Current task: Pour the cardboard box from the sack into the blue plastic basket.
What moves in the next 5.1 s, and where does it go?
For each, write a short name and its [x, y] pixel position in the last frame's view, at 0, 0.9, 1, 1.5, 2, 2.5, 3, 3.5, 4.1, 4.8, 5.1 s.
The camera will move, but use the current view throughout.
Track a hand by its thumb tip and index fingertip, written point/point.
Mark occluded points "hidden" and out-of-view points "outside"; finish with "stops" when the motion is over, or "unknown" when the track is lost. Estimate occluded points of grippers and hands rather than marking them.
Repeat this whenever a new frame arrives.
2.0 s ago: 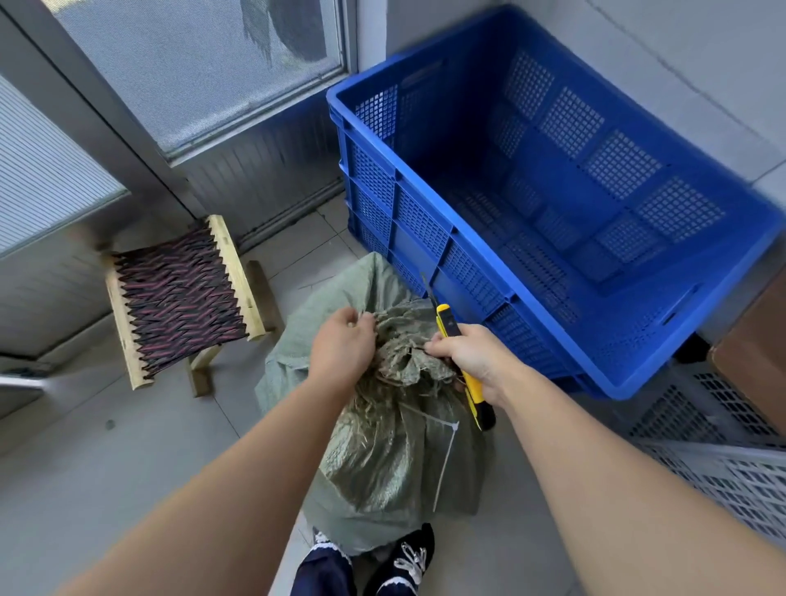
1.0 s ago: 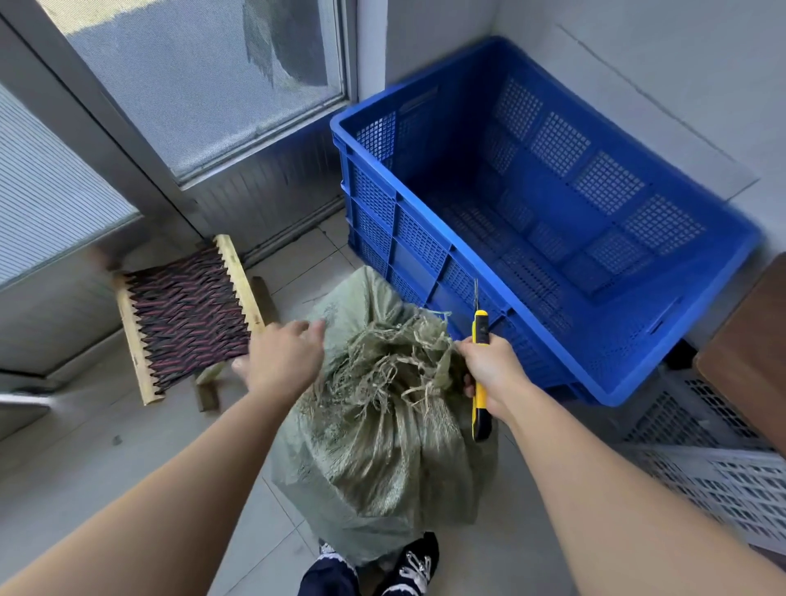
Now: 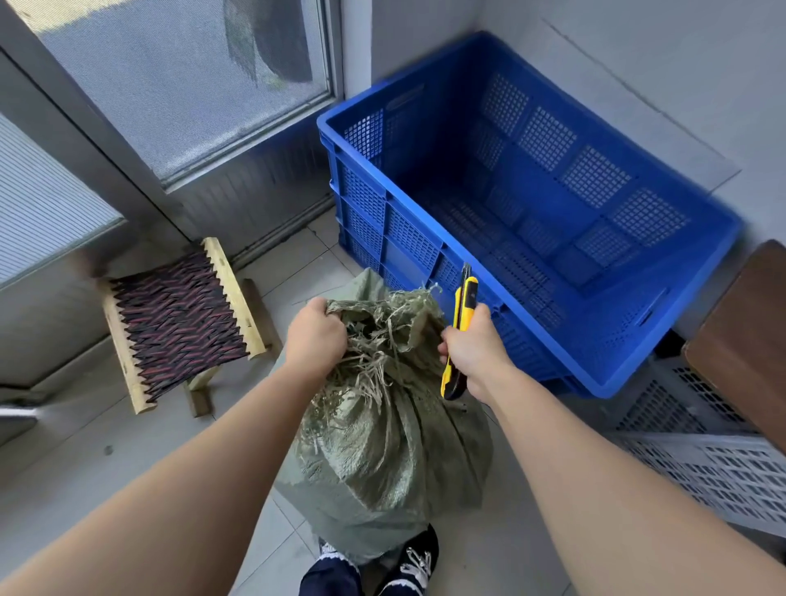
green woven sack: [383, 424] [362, 426] [360, 425] [370, 408] [395, 392] [422, 385] [434, 383] [436, 371] [441, 356] [462, 369] [497, 363]
yellow and black utility knife: [461, 335] [403, 359] [400, 356] [459, 306] [491, 289] [516, 290] [532, 290] [535, 265] [563, 201] [611, 166] [658, 137]
left hand: [320, 318]/[333, 320] [360, 307]/[363, 331] [367, 314]/[365, 336] [324, 308]/[338, 300] [356, 399]/[357, 398] [363, 367]/[369, 368] [342, 362]/[349, 364] [318, 341]/[325, 347] [304, 286]/[306, 305] [312, 282]/[316, 310] [323, 253]/[333, 296]
right hand: [450, 329]/[454, 316] [370, 355]/[382, 320] [369, 354]/[372, 330] [432, 288]/[449, 292] [466, 275]/[480, 279] [490, 277]/[501, 281] [505, 277]/[523, 283] [506, 246]/[524, 257] [529, 172]/[543, 190] [570, 136]/[587, 150] [618, 106]/[624, 126]

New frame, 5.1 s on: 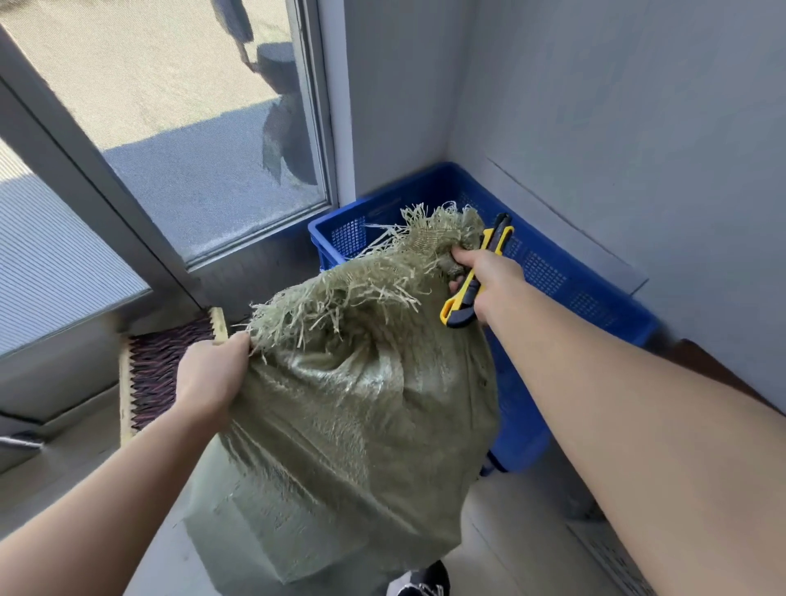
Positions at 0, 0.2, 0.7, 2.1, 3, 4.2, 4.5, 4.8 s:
green woven sack: [356, 418] [360, 411] [354, 365] [416, 330] [442, 306] [405, 305] [406, 293] [420, 278]
yellow and black utility knife: [478, 272] [487, 260] [504, 224] [538, 268] [507, 213] [528, 221] [536, 226] [509, 213]
left hand: [244, 334]/[251, 362] [245, 310]/[250, 339] [260, 243]/[266, 268] [420, 189]/[417, 192] [467, 188]/[476, 192] [451, 262]/[426, 260] [464, 223]/[457, 221] [485, 209]/[480, 208]
right hand: [446, 253]/[461, 262] [456, 239]/[468, 248] [477, 203]/[486, 214] [523, 251]/[530, 259] [479, 203]/[479, 196] [511, 216]/[517, 210] [516, 214]/[525, 214] [483, 204]/[483, 201]

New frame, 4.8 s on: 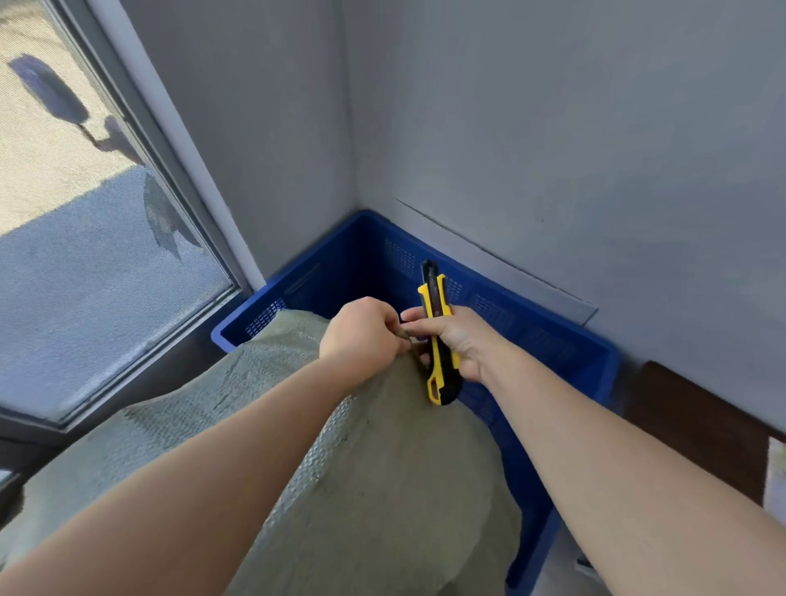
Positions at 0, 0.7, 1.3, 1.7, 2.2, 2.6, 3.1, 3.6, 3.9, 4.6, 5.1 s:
green woven sack: [344, 467] [331, 447] [351, 433] [360, 419] [339, 403] [318, 389] [352, 381] [354, 375] [351, 375] [365, 365] [379, 374]
yellow and black utility knife: [437, 334] [463, 321] [458, 311] [448, 307] [462, 302] [455, 298] [443, 288] [460, 245] [467, 244] [509, 313] [580, 374]
left hand: [406, 340]/[400, 342] [377, 380]/[354, 351] [378, 289]/[388, 292] [399, 282]/[405, 282] [344, 333]/[359, 319] [351, 271]/[342, 267] [372, 243]/[368, 241] [338, 243]/[338, 248] [285, 293]/[277, 286] [315, 199]/[318, 204] [325, 191]/[327, 200]
right hand: [403, 330]/[403, 323] [439, 326]/[440, 316] [420, 301]/[427, 301] [420, 306]/[425, 302] [437, 295]/[444, 293] [428, 294]/[432, 294] [397, 299]/[421, 291] [428, 258]/[437, 260] [439, 256]/[447, 259] [445, 290]/[484, 312] [530, 362]/[560, 369]

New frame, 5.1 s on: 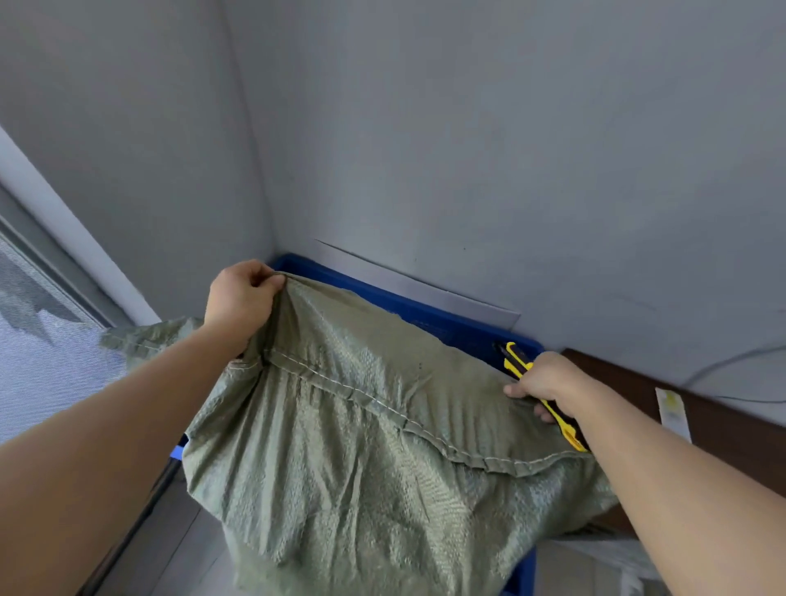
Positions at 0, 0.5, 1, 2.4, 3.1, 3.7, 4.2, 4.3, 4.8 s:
green woven sack: [375, 449] [372, 438] [391, 369] [379, 419] [387, 398] [381, 396] [388, 409] [388, 410] [374, 367]
yellow and black utility knife: [544, 396] [537, 324] [587, 251] [449, 308] [449, 311] [411, 317] [436, 321] [442, 320] [506, 309]
left hand: [277, 272]/[280, 281] [255, 257]/[256, 270] [244, 179]/[253, 193] [404, 380]/[397, 362] [386, 310]/[392, 322] [361, 315]/[359, 296] [315, 358]/[330, 336] [313, 350]/[315, 346] [246, 233]/[269, 232]
right hand: [502, 395]/[526, 394] [524, 336]/[536, 346] [568, 261]/[577, 271] [420, 291]/[429, 299] [404, 297]/[423, 303] [376, 329]/[378, 305] [403, 321]/[415, 324] [410, 320]/[421, 323] [477, 299]/[495, 303]

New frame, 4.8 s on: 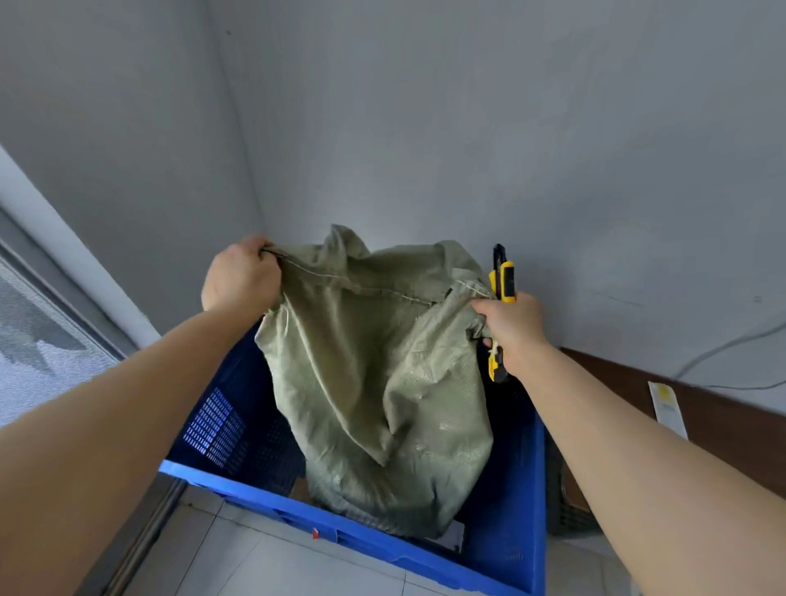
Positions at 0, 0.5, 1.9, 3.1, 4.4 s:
green woven sack: [381, 375] [389, 384] [420, 341] [400, 368] [383, 245]
yellow and black utility knife: [501, 313] [609, 304] [729, 162] [578, 255] [770, 23]
left hand: [255, 255]/[275, 253] [212, 263]/[214, 262] [180, 93]/[171, 81] [251, 189]/[277, 179] outside
right hand: [474, 305]/[490, 308] [589, 289]/[605, 298] [686, 136]/[724, 141] [533, 237]/[555, 233] outside

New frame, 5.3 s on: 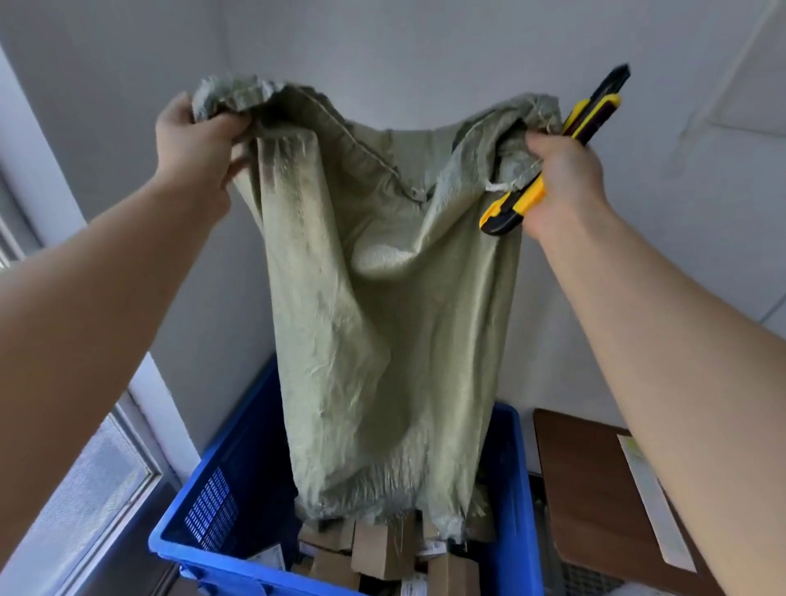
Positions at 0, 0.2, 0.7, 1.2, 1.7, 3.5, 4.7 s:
green woven sack: [383, 307] [369, 238] [379, 334] [373, 407] [372, 395] hidden hidden
yellow and black utility knife: [556, 151] [582, 63] [532, 201] [522, 335] [521, 303] hidden hidden
left hand: [246, 121]/[236, 96] [205, 13]/outside [265, 191]/[256, 168] [245, 303]/[260, 294] [258, 281]/[268, 265] unknown
right hand: [512, 136]/[518, 132] [543, 31]/[548, 33] [497, 198]/[504, 188] [502, 324]/[505, 322] [498, 296]/[502, 293] unknown

